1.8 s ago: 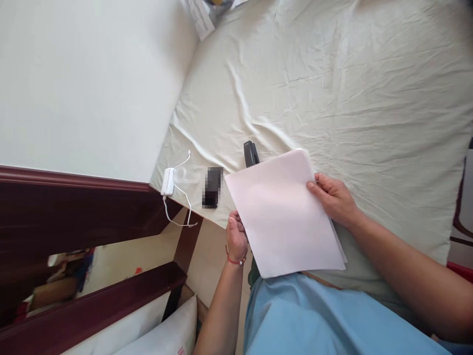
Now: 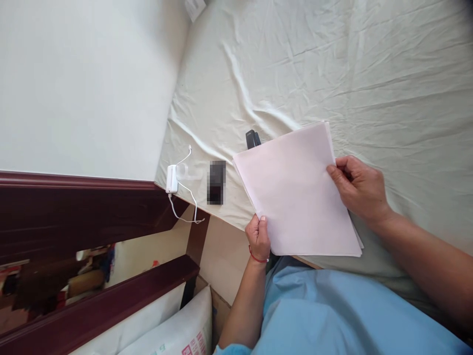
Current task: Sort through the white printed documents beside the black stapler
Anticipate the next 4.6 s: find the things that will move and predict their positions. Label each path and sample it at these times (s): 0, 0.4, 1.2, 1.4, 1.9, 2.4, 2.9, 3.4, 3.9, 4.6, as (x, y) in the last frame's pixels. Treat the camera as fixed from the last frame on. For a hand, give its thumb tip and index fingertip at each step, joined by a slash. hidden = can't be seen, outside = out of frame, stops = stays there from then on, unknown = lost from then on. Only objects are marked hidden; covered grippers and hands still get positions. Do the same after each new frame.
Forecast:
stack of white printed documents: (298, 194) (298, 197) (306, 181) (308, 180) (306, 188) (309, 182) (308, 178) (308, 180) (306, 179) (302, 188)
left hand: (263, 216)/(271, 221) (263, 215)/(265, 219) (256, 212)/(248, 204) (259, 212)/(266, 211) (265, 210)/(265, 202) (260, 207)/(259, 209) (254, 207)/(250, 207) (257, 209)/(252, 207) (261, 209)/(265, 205) (262, 210)/(266, 213)
right hand: (329, 169)/(331, 171) (326, 171)/(330, 174) (350, 158)/(357, 165) (349, 158)/(358, 165) (345, 162)/(355, 167) (351, 157)/(360, 165) (350, 157)/(357, 164) (351, 157)/(355, 163) (346, 158)/(354, 166) (334, 166)/(341, 170)

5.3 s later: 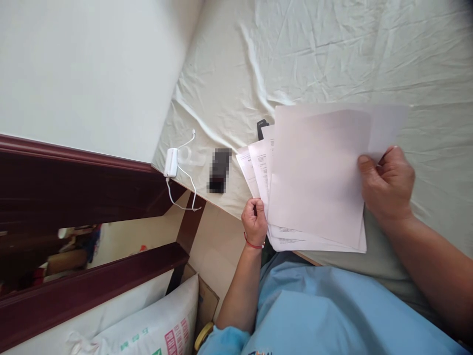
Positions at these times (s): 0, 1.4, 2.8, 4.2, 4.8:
right hand: (361, 160)/(372, 166) (356, 160)/(362, 169) (359, 159)/(374, 173) stops

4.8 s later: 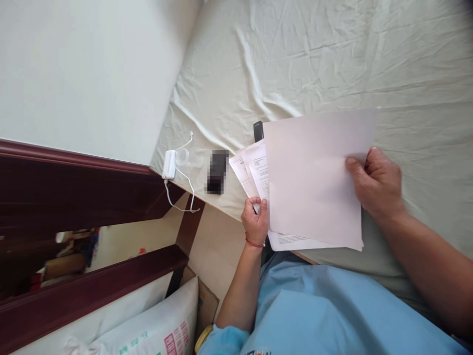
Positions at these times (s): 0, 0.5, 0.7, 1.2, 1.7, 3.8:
stack of white printed documents: (309, 180) (312, 178) (306, 182) (304, 186) (310, 186) (308, 195)
left hand: (264, 200)/(261, 203) (263, 200)/(259, 203) (260, 201)/(252, 194) (258, 201)/(255, 191) (257, 201)/(248, 189) (262, 202)/(263, 203)
right hand: (349, 161)/(365, 174) (351, 159)/(361, 169) (344, 163)/(355, 172) (340, 167)/(355, 174) unknown

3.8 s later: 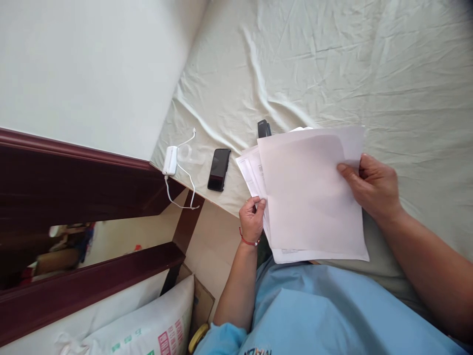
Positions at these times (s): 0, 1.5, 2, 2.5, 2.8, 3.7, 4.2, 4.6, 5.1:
stack of white printed documents: (310, 194) (308, 195) (311, 196) (315, 191) (311, 199) (313, 182) (311, 195) (310, 198) (310, 199)
left hand: (264, 201)/(264, 201) (263, 205)/(263, 206) (258, 201)/(254, 193) (264, 200)/(262, 205) (268, 202)/(263, 207) (256, 199)/(256, 194) (259, 200)/(261, 199) stops
right hand: (339, 168)/(354, 179) (334, 170)/(343, 167) (340, 167)/(341, 166) unknown

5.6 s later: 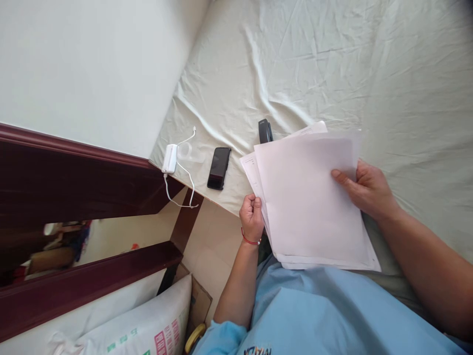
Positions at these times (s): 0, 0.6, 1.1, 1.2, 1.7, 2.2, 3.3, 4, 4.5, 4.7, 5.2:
stack of white printed documents: (309, 198) (308, 197) (310, 192) (309, 192) (308, 192) (312, 185) (308, 186) (308, 192) (307, 191) (310, 191) (305, 199)
right hand: (332, 171)/(333, 174) (334, 171)/(344, 180) (340, 166)/(339, 164) (339, 166)/(338, 164) (338, 166)/(339, 159) (347, 161)/(348, 161) (342, 167)/(341, 167) (338, 169)/(337, 172) (341, 163)/(344, 164) (353, 158)/(353, 165) (336, 168)/(336, 174)

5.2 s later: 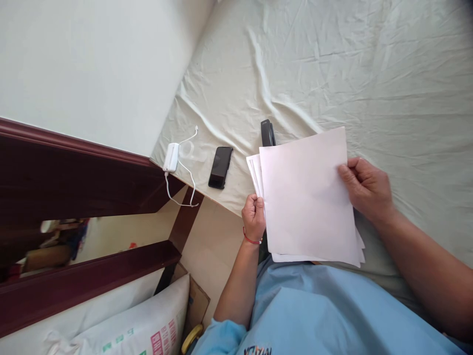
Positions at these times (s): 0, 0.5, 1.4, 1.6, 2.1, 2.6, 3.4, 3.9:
left hand: (259, 198)/(262, 204) (263, 198)/(263, 203) (260, 199)/(262, 204) (259, 200)/(261, 204) (260, 200)/(262, 207) (260, 200)/(263, 206) (257, 199)/(262, 200) (261, 189)/(264, 192)
right hand: (338, 168)/(337, 174) (333, 172)/(333, 177) (339, 168)/(333, 167) (314, 148)/(307, 150) (276, 154)/(271, 152) (270, 156)/(268, 160) (265, 149)/(260, 150) (266, 152)/(270, 161)

